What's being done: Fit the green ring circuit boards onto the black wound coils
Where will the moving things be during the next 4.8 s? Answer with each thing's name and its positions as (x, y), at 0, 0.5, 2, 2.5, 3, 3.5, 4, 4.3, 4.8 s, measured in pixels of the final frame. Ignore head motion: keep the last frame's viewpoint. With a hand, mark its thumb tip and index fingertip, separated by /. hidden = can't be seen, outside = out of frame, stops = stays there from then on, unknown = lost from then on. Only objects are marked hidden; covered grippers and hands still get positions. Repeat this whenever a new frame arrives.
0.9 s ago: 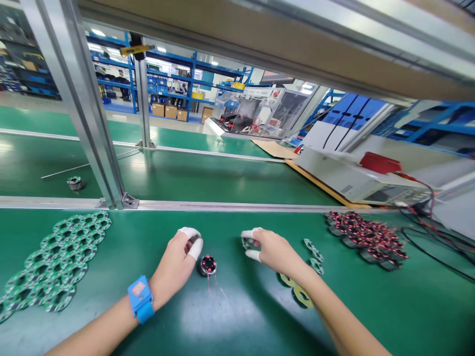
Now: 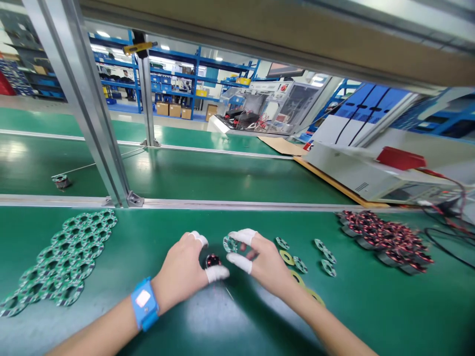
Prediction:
green ring circuit board: (231, 244) (216, 262) (217, 262) stops
left hand: (222, 268)/(209, 257) (216, 276)/(206, 266) (219, 273)/(208, 267) (219, 274)/(208, 269) (217, 272)/(208, 268) (219, 272)/(209, 269) (214, 278)/(210, 267) (206, 272)/(211, 284) (213, 280)/(216, 283)
right hand: (228, 256)/(225, 241) (216, 275)/(210, 256) (218, 272)/(213, 266) (220, 273)/(213, 268) (218, 274)/(213, 267) (219, 274)/(214, 268) (218, 274)/(213, 266) (217, 275)/(210, 257) (222, 273)/(212, 255)

